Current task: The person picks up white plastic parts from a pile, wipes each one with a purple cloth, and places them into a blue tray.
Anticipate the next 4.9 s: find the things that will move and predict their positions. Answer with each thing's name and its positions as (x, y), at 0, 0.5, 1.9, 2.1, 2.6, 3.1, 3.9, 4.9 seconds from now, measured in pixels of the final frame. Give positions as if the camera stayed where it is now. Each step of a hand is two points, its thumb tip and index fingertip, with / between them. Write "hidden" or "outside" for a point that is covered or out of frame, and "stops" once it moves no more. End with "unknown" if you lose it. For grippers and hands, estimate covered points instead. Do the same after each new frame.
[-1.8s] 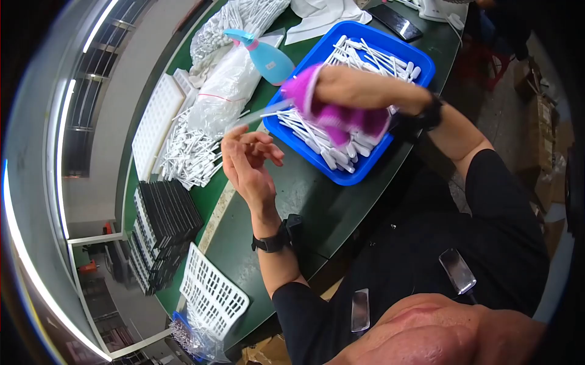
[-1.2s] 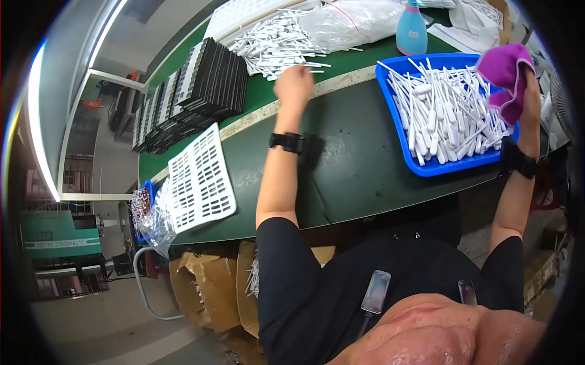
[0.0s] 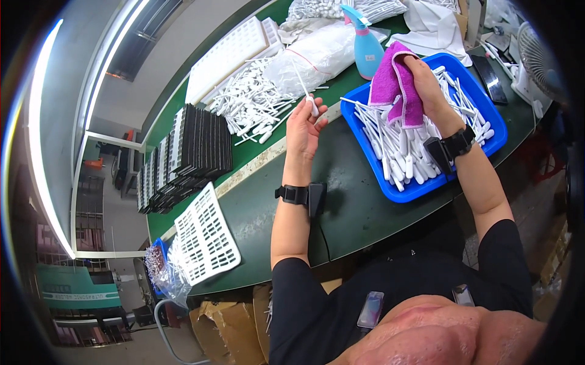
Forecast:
purple cloth: (395, 84) (397, 82) (371, 143) (372, 137) (387, 99) (480, 101) (471, 81) (400, 76)
white plastic stick: (307, 95) (310, 97) (351, 109) (335, 115) (354, 104) (464, 87) hidden hidden
white plastic stick: hidden hidden hidden hidden hidden hidden (271, 130) (313, 80)
left hand: (308, 103)/(312, 96) (311, 106)/(314, 100) (340, 105)/(349, 108) (318, 103)/(331, 105) (304, 102)/(321, 100) (242, 97)/(253, 92) (274, 132)/(272, 136) (310, 102)/(319, 100)
right hand: (403, 55)/(393, 61) (405, 55)/(393, 59) (360, 124)/(344, 119) (362, 128)/(346, 127) (392, 105)/(380, 95) (480, 86)/(477, 83) (468, 78)/(474, 77) (418, 48)/(396, 47)

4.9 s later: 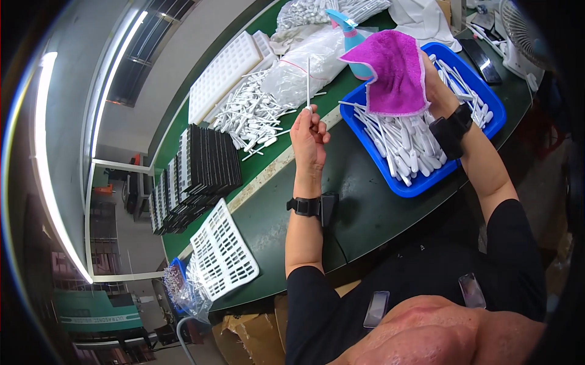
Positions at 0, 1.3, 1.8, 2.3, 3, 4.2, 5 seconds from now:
purple cloth: (391, 73) (362, 141) (385, 123) (467, 85) (386, 69) (388, 74) (391, 97)
white plastic stick: (308, 89) (327, 115) (340, 106) hidden hidden hidden hidden
white plastic stick: hidden hidden hidden (260, 146) (248, 119) (313, 90) (386, 113)
left hand: (307, 111)/(316, 108) (308, 104)/(324, 112) (301, 104)/(325, 100) (268, 143)/(264, 141) (249, 122)/(252, 122) (309, 109)/(318, 106) (384, 120)/(396, 132)
right hand: (404, 43)/(383, 45) (352, 111)/(337, 106) (387, 110)/(374, 109) (463, 72)/(468, 74) (390, 43)/(376, 44) (394, 48)/(380, 51) (383, 69)/(384, 83)

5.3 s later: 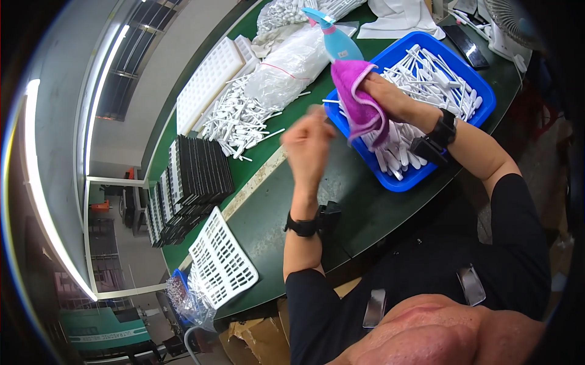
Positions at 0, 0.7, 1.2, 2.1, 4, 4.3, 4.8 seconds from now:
purple cloth: (361, 100) (357, 88) (441, 59) (374, 75) (381, 92) (341, 117) (357, 123)
white plastic stick: (267, 138) (267, 138) (267, 138) (283, 144) (377, 119) (330, 81) (300, 122)
left hand: (334, 115)/(341, 127) (291, 110)/(308, 105) (253, 145)/(251, 142) (270, 151)/(271, 146) (372, 125)/(385, 133) (351, 119)/(361, 127) (271, 114)/(293, 114)
right hand: (352, 77)/(338, 80) (362, 100)/(345, 92) (444, 60)/(450, 59) (370, 42)/(356, 49) (369, 56)/(355, 65) (350, 90)/(335, 106) (345, 114)/(333, 116)

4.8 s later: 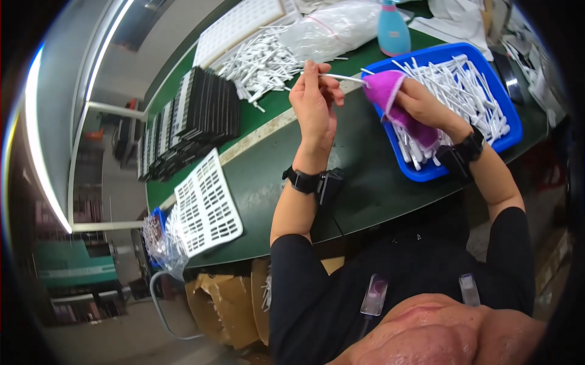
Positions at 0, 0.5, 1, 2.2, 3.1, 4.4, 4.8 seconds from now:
purple cloth: (395, 102) (482, 68) (486, 100) (426, 72) (420, 81) (419, 87) (477, 89)
white plastic stick: hidden hidden (262, 97) (333, 63) (418, 102) (389, 87) hidden
left hand: (314, 64)/(335, 71) (275, 76)/(276, 75) (263, 101)/(258, 100) (330, 71)/(347, 86) (416, 103)/(417, 125) (359, 71)/(375, 80) (259, 89)/(259, 89)
right hand: (386, 89)/(373, 87) (485, 62)/(477, 56) (489, 93)/(493, 95) (434, 41)/(417, 43) (424, 52)/(412, 63) (432, 87)/(418, 76) (481, 81)/(481, 73)

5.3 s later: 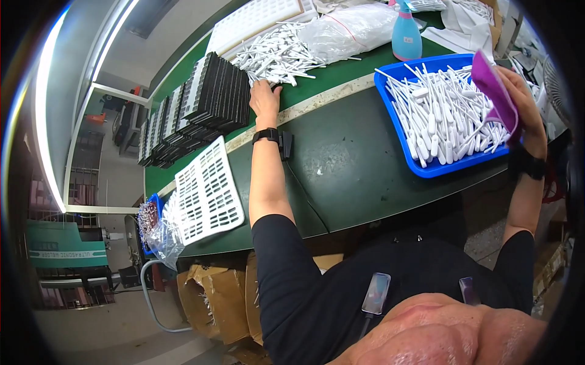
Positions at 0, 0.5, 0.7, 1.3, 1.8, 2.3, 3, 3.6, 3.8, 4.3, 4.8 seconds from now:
purple cloth: (494, 91) (445, 67) (439, 71) (438, 73) (414, 90) (412, 86) (405, 112) (478, 90) (486, 104) (467, 73) (438, 70)
white plastic stick: hidden (288, 91) (311, 69) (340, 59) (411, 85) (407, 74) (355, 75) (442, 54) hidden hidden hidden
white plastic stick: hidden (301, 79) (321, 58) (348, 82) (348, 82) (348, 82) (348, 82) (348, 82) (343, 84) (343, 86) (356, 80)
left hand: (279, 91)/(270, 88) (293, 91)/(288, 91) (311, 78)/(316, 78) (335, 71)/(341, 71) (414, 107)/(417, 109) (413, 102)/(417, 109) (317, 57)/(332, 63) (332, 61)/(339, 70) (344, 70)/(334, 75) (341, 67)/(340, 70) (344, 65)/(343, 60)
right hand: (493, 77)/(481, 74) (460, 49)/(443, 42) (453, 51)/(435, 46) (446, 49)/(430, 47) (423, 58)/(409, 59) (414, 66)/(404, 79) (392, 95)/(383, 96) (476, 72)/(471, 67) (481, 81)/(484, 83) (468, 49)/(453, 45) (446, 45)/(430, 44)

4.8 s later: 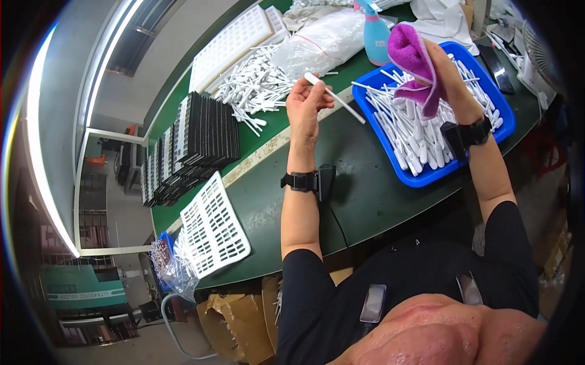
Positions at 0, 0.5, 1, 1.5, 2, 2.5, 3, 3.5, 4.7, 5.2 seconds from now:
purple cloth: (414, 68) (414, 64) (389, 97) (397, 92) (390, 122) (379, 104) (463, 77) (474, 84) (422, 70) (418, 69)
white plastic stick: (333, 96) (321, 75) (377, 60) (391, 90) (346, 91) (341, 94) (426, 63) hidden hidden hidden
white plastic stick: hidden hidden hidden hidden hidden hidden hidden hidden (259, 126) (311, 70)
left hand: (318, 83)/(317, 77) (298, 83)/(300, 82) (387, 99)/(389, 98) (389, 100)/(401, 115) (336, 79)/(354, 87) (302, 79)/(322, 83) (361, 77)/(375, 77) (432, 127)/(415, 95) (267, 120)/(262, 127) (306, 81)/(316, 76)
right hand: (417, 39)/(402, 41) (425, 40)/(409, 49) (392, 61)/(375, 63) (389, 66)/(380, 87) (372, 98)/(378, 122) (372, 115)/(370, 102) (464, 85)/(453, 60) (468, 78)/(467, 72) (424, 37)/(415, 40) (422, 37)/(416, 41)

